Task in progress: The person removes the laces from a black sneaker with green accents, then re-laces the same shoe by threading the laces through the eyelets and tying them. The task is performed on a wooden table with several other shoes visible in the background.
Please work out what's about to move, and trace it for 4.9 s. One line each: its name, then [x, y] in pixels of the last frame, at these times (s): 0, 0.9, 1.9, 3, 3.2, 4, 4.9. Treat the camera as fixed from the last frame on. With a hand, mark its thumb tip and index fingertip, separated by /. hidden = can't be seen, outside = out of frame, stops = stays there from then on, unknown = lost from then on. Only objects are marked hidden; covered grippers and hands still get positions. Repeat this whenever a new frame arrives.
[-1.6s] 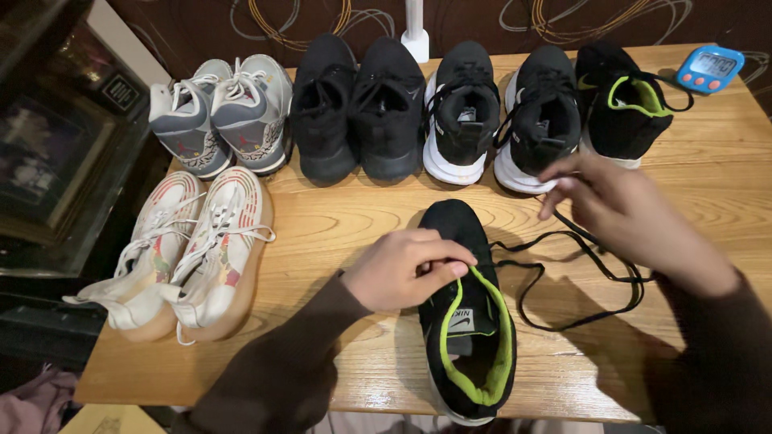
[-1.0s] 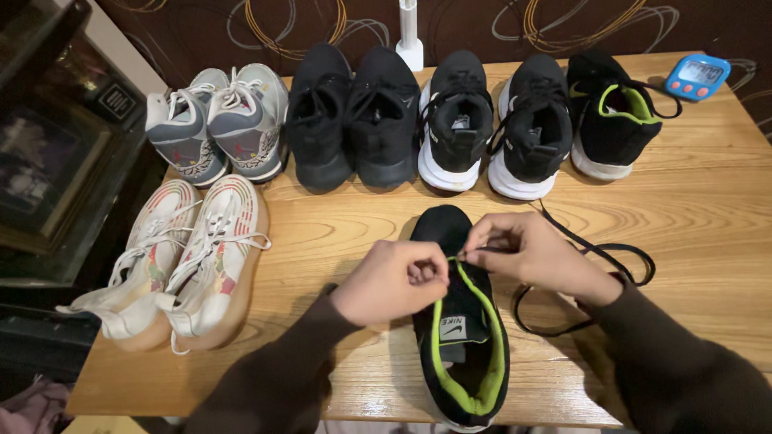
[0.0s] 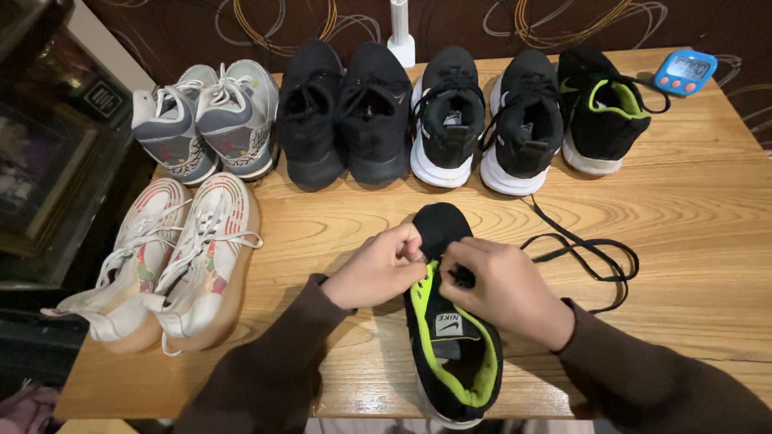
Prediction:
black shoelace: [574, 251] [560, 245] [509, 263] [486, 273] [486, 278] [472, 276] [405, 318]
left hand: [423, 270]/[408, 261] [375, 231]/[387, 235] [397, 249]/[391, 247] [412, 301]/[404, 296] [362, 333]/[355, 325] [418, 308]/[406, 301] [331, 199]/[317, 200]
right hand: [445, 288]/[452, 274] [447, 281]/[453, 242] [543, 282]/[544, 279] [502, 295]/[513, 307] [509, 299]/[515, 311] [490, 297]/[497, 305] [459, 308]/[478, 291]

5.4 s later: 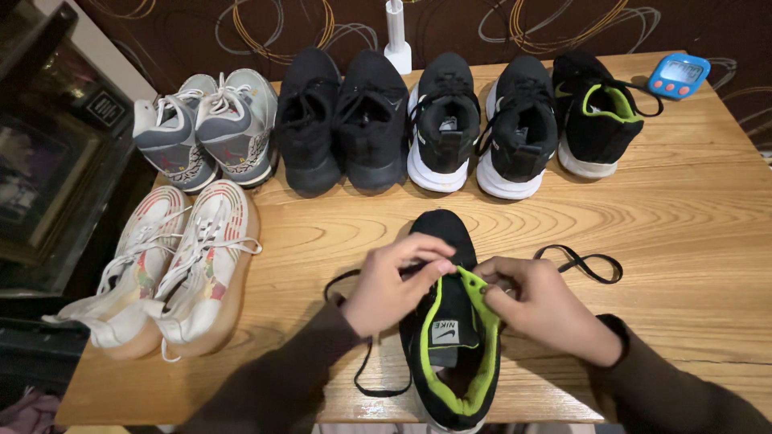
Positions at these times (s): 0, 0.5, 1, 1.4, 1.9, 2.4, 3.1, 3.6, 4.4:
black shoelace: [404, 307] [431, 286] [453, 287] [504, 301] [530, 272] [566, 267] [532, 281] [535, 283] [548, 282]
left hand: [448, 267]/[453, 253] [451, 292]/[450, 280] [457, 295]/[458, 284] [454, 281]/[450, 267] [419, 240]/[427, 238] [423, 243]/[427, 238] [423, 244]/[426, 240] [423, 246]/[427, 240] [423, 296]/[414, 281]
right hand: [490, 294]/[475, 281] [494, 295]/[474, 286] [485, 286]/[470, 288] [527, 261]/[509, 256] [670, 208]/[670, 187] [479, 289]/[476, 269] [715, 293]/[701, 325] [524, 315]/[508, 306] [456, 292]/[449, 283]

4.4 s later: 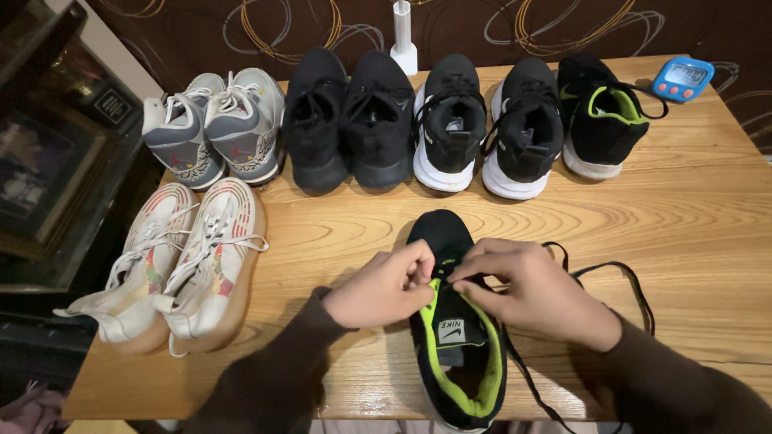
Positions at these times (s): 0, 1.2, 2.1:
black shoelace: [555, 280] [446, 280] [426, 292]
left hand: [429, 294]/[420, 278] [195, 168]/[215, 174] [330, 351]/[327, 340]
right hand: [462, 290]/[456, 280] [481, 279]/[487, 269] [488, 298]/[488, 296]

